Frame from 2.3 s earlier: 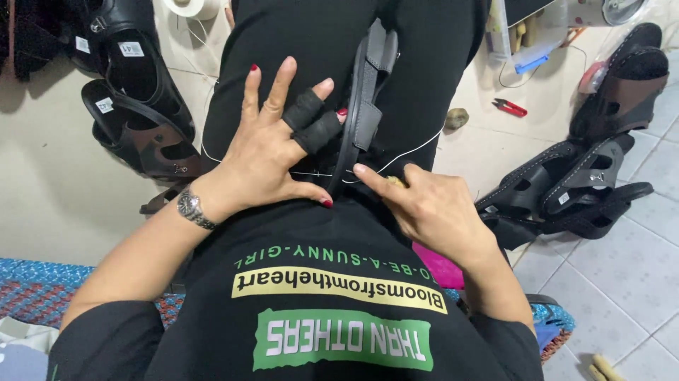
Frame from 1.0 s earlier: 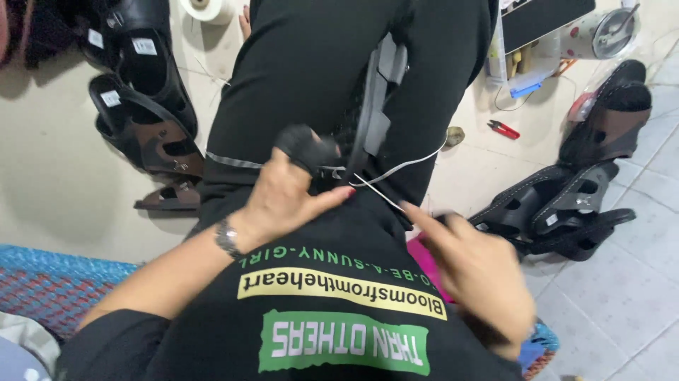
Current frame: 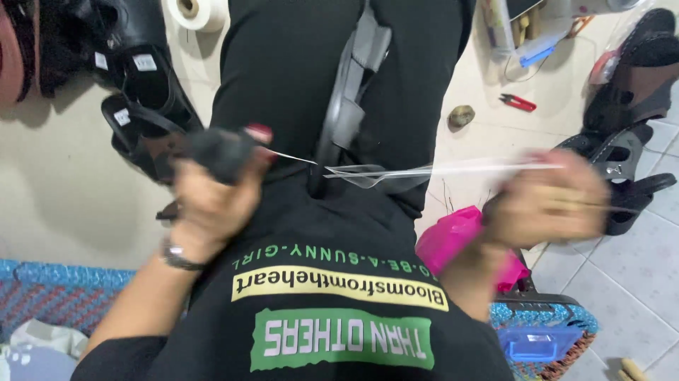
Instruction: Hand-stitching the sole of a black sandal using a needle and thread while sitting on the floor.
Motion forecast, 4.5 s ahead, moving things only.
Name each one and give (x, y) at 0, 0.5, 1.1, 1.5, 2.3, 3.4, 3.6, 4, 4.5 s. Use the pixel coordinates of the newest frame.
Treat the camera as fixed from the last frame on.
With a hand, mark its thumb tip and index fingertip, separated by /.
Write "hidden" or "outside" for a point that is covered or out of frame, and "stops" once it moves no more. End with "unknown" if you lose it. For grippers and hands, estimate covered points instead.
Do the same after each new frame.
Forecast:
black sandal with grey straps: (348, 97) (348, 97) (348, 97) (357, 109) (356, 107) (351, 109) (361, 105) (360, 112) (360, 112)
wooden-handled stitching awl: (562, 201) (399, 198) (447, 150) (400, 183) (378, 180) (393, 196) (391, 191) (364, 208) (532, 197)
white stitching thread: (355, 173) (354, 185) (359, 173) (362, 196) (335, 173) (338, 177) (345, 177) stops
left hand: (247, 156)/(239, 145) (311, 209)/(308, 202) (259, 206)/(230, 217) (326, 201)/(333, 108) (324, 194)/(321, 133) (325, 213)/(295, 159) (351, 200)/(326, 157) (308, 189)/(297, 140) (271, 173)/(272, 130)
right hand: (541, 167)/(526, 167) (375, 201)/(375, 174) (418, 155)/(420, 142) (396, 197)/(367, 169) (377, 200)/(370, 183) (359, 197)/(359, 181) (351, 208)/(358, 200) (368, 198)/(358, 182) (492, 199)/(498, 180)

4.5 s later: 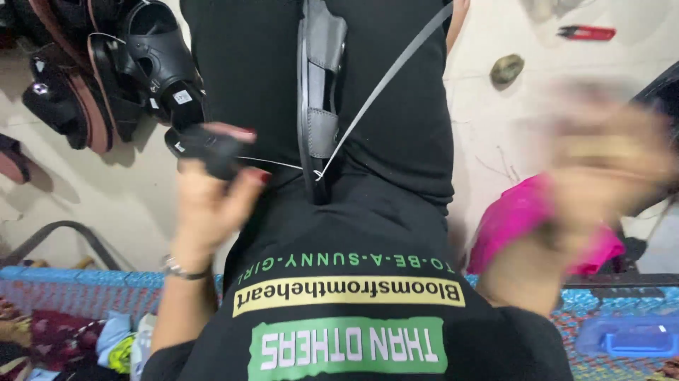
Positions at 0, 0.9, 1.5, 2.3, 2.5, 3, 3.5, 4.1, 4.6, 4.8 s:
black sandal with grey straps: (318, 93) (318, 93) (335, 84) (334, 83) (342, 77) (352, 79) (368, 94) (351, 87) stops
wooden-handled stitching awl: (589, 150) (466, 153) (377, 154) (348, 155) (347, 148) (401, 167) (382, 176) (394, 173) (405, 170) (420, 124)
white stitching thread: (323, 171) (338, 165) (344, 139) (312, 157) (321, 149) (344, 159) (356, 162) (321, 162) (340, 166) (347, 151)
left hand: (252, 174)/(240, 133) (195, 165)/(182, 182) (323, 189)/(317, 102) (293, 178)/(298, 160) (326, 184)/(311, 160) (336, 181)/(297, 120) (344, 190)/(312, 126) (184, 130)/(162, 147) (288, 193)/(309, 175) (319, 168)/(308, 160)
right hand: (531, 161)/(536, 135) (447, 126)/(430, 85) (377, 171)/(337, 146) (356, 168)/(348, 152) (357, 159)/(347, 143) (367, 182)/(371, 172) (390, 166)/(365, 154) outside (368, 184)/(371, 177) (393, 122)/(391, 136)

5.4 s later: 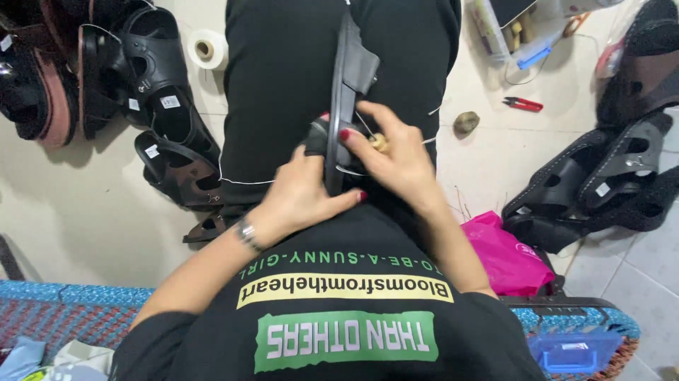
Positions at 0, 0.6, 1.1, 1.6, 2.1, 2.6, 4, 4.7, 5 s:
black sandal with grey straps: (348, 95) (346, 94) (347, 94) (359, 92) (343, 88) (361, 84) (399, 89) (358, 98) (358, 98)
wooden-handled stitching awl: (378, 142) (390, 176) (381, 170) (358, 173) (346, 166) (332, 162) (418, 216) (402, 194) (397, 188)
white stitching thread: (348, 171) (323, 174) (303, 173) (303, 173) (295, 179) (310, 171) (356, 184) (332, 164) (347, 168)
left hand: (347, 190)/(320, 141) (167, 140)/(159, 144) (316, 191)/(319, 103) (331, 190)/(327, 114) (280, 202)/(288, 191) (321, 187)/(312, 165) (356, 194)/(333, 147) (139, 140)/(120, 132) (306, 192)/(307, 163)
right hand: (354, 137)/(359, 106) (393, 186)/(369, 153) (381, 183)/(349, 158) (366, 190)/(338, 166) (351, 176)/(350, 163) (343, 168)/(334, 155) (386, 222)/(390, 220) (652, 179)/(663, 173) (383, 192)/(383, 157)

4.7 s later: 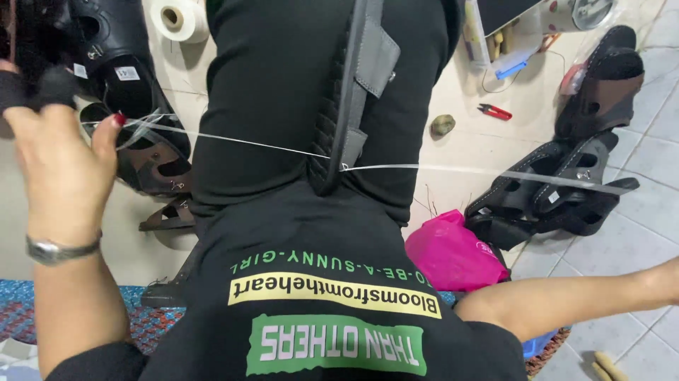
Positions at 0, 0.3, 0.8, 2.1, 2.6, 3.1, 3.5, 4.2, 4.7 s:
black sandal with grey straps: (352, 93) (352, 93) (352, 93) (390, 90) (388, 78) (391, 81) (381, 81) stops
wooden-handled stitching awl: (411, 202) (403, 194) (429, 149) (390, 166) (376, 165) (384, 178) (415, 188) (465, 192) (422, 182)
white stitching thread: (346, 167) (358, 171) (356, 162) (334, 164) (352, 160) (356, 165) (362, 167) stops
left hand: (110, 119)/(86, 109) (316, 195)/(317, 164) (325, 199)/(289, 213) (361, 180)/(365, 99) (327, 190)/(336, 176) (364, 182)/(340, 145) (358, 197)/(335, 122) (310, 161)/(294, 131) (322, 187)/(300, 183)
right hand: (634, 202)/(644, 198) (387, 196)/(392, 161) (403, 134)/(399, 146) (393, 179)/(365, 153) (383, 173)/(381, 160) (423, 203)/(393, 174) (378, 187)/(379, 177) (466, 158)/(470, 156) (404, 190)/(409, 153)

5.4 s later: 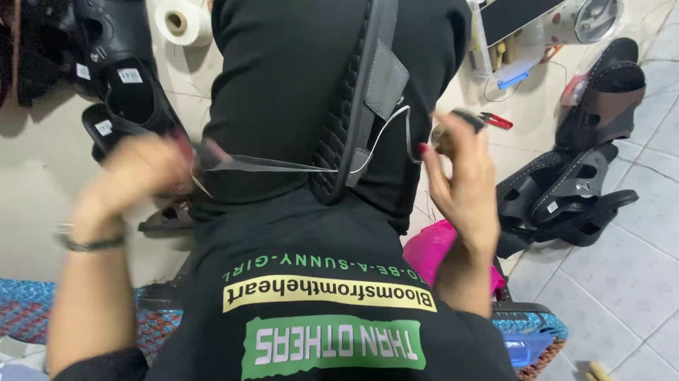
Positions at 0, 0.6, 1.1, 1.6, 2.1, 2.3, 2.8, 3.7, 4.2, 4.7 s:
black sandal with grey straps: (363, 101) (364, 96) (367, 91) (369, 87) (352, 95) (357, 95) (361, 91) (371, 99) (371, 99) (368, 91)
wooden-handled stitching awl: (440, 135) (395, 174) (372, 173) (364, 171) (425, 217) (402, 199) (390, 199) (434, 194) (480, 119) (397, 171)
white stitching thread: (339, 171) (322, 174) (322, 174) (343, 170) (346, 178) (352, 178) (348, 167) (317, 165) (340, 167) (329, 169)
left hand: (191, 174)/(185, 184) (329, 191)/(345, 99) (340, 191)/(343, 104) (328, 190)/(332, 173) (316, 202)/(292, 135) (344, 214)/(318, 163) (329, 192)/(316, 162) (321, 201)/(335, 172) (203, 176)/(181, 200) (330, 195)/(347, 96)
right hand: (419, 156)/(429, 121) (392, 188)/(359, 160) (368, 186)/(354, 159) (371, 178)/(368, 165) (395, 222)/(398, 175) (367, 194)/(366, 186) (399, 187)/(382, 172) (400, 203)/(391, 204) (455, 125)/(460, 105) (393, 184)/(365, 157)

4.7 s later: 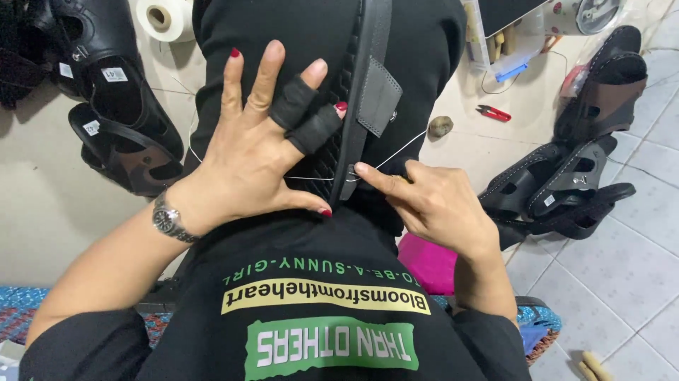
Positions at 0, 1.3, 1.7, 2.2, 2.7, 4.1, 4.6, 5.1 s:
black sandal with grey straps: (363, 101) (352, 95) (342, 99) (339, 108) (333, 120) (333, 120) (327, 103) (313, 85)
wooden-handled stitching awl: (395, 180) (360, 171) (423, 212) (422, 215) (671, 236) (405, 169) (391, 169) (358, 175)
white stitching thread: (324, 179) (335, 169) (349, 177) (351, 187) (338, 186) (337, 171) (312, 171) (312, 171)
left hand: (326, 205)/(342, 104) (332, 193)/(330, 169) (334, 204)/(315, 142) (344, 209)/(328, 142) (167, 129)/(151, 112) (239, 200)/(202, 187) (307, 202)/(330, 94) (308, 194)/(297, 136)
right hand: (390, 193)/(362, 166) (366, 177)/(366, 166) (431, 237)/(413, 196) (407, 231)/(392, 219) (660, 204)/outside (410, 187)/(389, 160) (394, 186)/(356, 157) (356, 190)/(347, 160)

